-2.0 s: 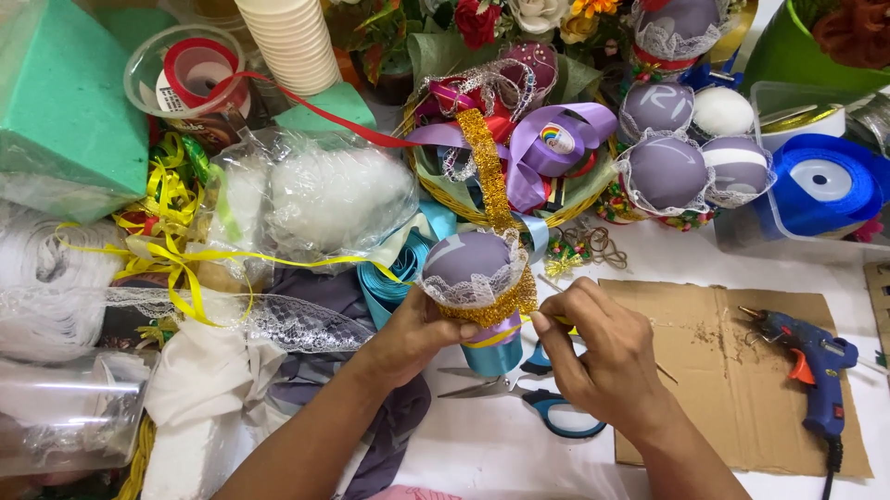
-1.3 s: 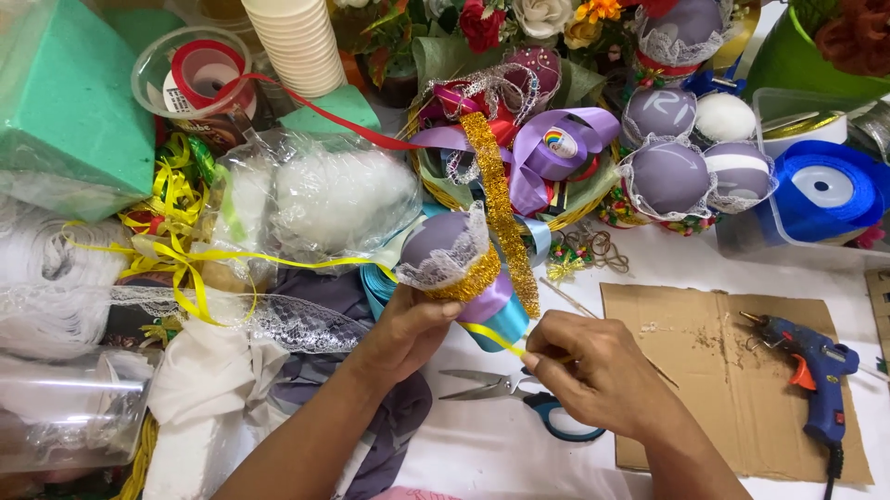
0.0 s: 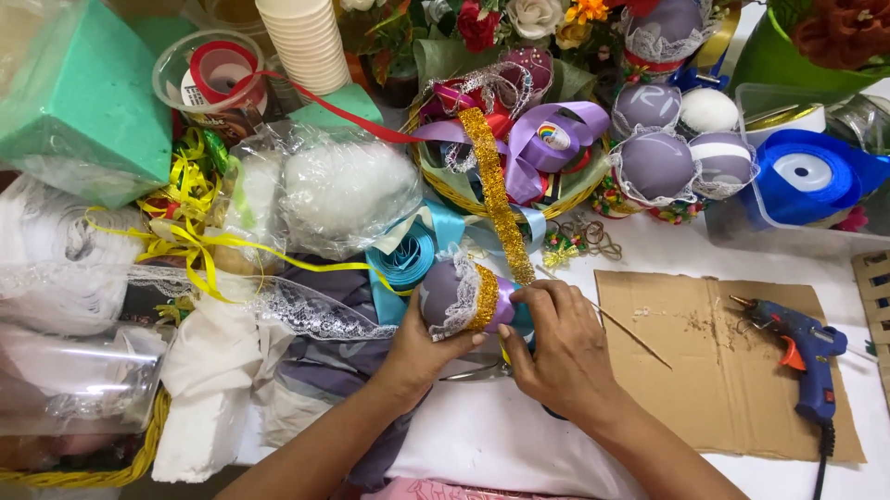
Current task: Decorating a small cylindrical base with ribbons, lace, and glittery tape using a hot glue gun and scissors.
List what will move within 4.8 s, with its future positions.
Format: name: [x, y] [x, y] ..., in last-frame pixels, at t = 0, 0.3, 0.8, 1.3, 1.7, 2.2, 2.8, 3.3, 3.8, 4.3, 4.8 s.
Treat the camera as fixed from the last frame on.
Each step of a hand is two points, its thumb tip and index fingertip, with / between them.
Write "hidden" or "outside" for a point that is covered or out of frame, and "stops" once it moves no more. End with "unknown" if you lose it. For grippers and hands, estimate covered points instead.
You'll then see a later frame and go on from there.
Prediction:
left hand: [486, 338]/[451, 279] [475, 338]/[449, 279] [484, 325]/[483, 307] [483, 321]/[481, 319] [482, 317]/[477, 314] [476, 320]/[479, 280] [477, 319]/[479, 291] [466, 310]/[476, 291] [470, 309]/[476, 304] [477, 313]/[477, 302] [466, 338]/[458, 283]
right hand: [503, 325]/[516, 298] [498, 331]/[509, 303] [495, 328]/[508, 298] [493, 329]/[507, 300] [494, 330]/[507, 300] [492, 334]/[483, 310] [498, 333]/[498, 314] [491, 338]/[488, 309] [505, 331]/[502, 304] stops

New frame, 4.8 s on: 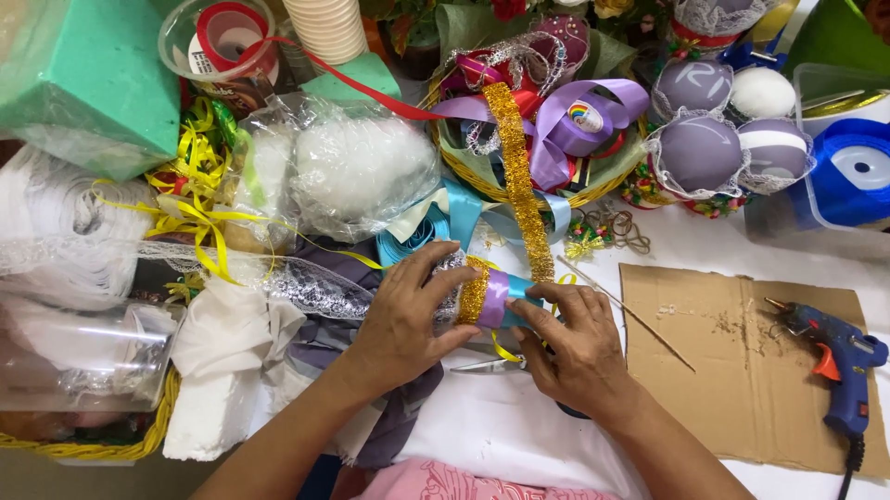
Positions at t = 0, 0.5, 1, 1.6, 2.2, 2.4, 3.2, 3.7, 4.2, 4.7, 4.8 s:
ribbon-wrapped cup with lace-trimmed purple egg: [485, 296] [493, 297] [495, 297] [495, 316] [490, 312] [502, 314] [502, 316] [501, 315] [502, 303] stops
thin yellow ribbon: [364, 260] [364, 260] [366, 259] [367, 270] [364, 268] [365, 276] [373, 277] stops
wooden skewer: [627, 312] [627, 312] [627, 312] [627, 312] [627, 312] [609, 297] [572, 335] [569, 344] [764, 350] [681, 346] [666, 345]
gold glitter ribbon strip: [520, 181] [520, 181] [520, 181] [520, 181] [520, 181] [520, 181] [520, 181] [520, 181] [551, 188] [544, 169] [544, 169]
left hand: [479, 330]/[473, 273] [484, 314]/[488, 303] [495, 315]/[488, 300] [486, 352]/[501, 278] [486, 346]/[495, 286] [499, 349]/[507, 293] [497, 337]/[508, 296] [501, 332]/[508, 297] [507, 318]/[498, 312] [505, 326]/[503, 301] [503, 324]/[501, 300]
right hand: [518, 327]/[515, 301] [522, 321]/[522, 299] [519, 327]/[529, 276] [499, 352]/[533, 286] [588, 319]/[593, 284] [621, 308]/[632, 302] [610, 354]/[591, 341] [598, 356]/[583, 351] [817, 313]/[801, 307] [762, 375]/[759, 327] [717, 378]/[707, 322]

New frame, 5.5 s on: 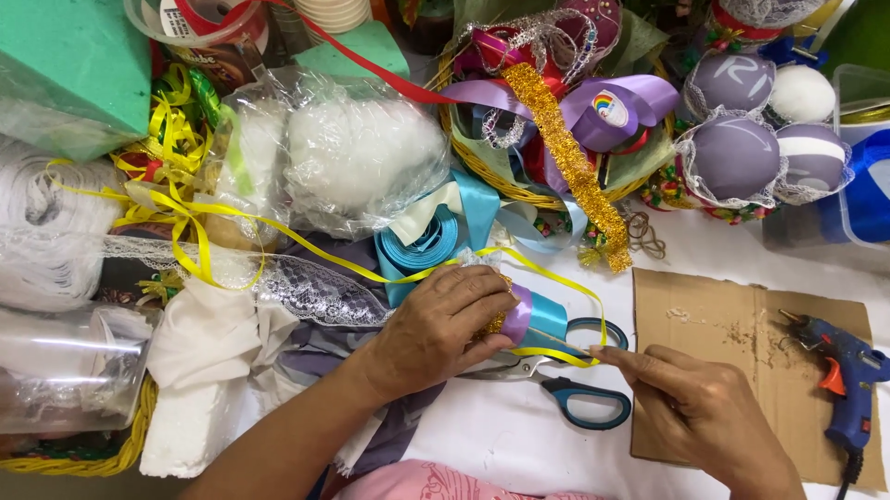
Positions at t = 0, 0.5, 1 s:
right hand: [632, 379]/[598, 351] [613, 372]/[581, 342] [608, 367]/[576, 337]

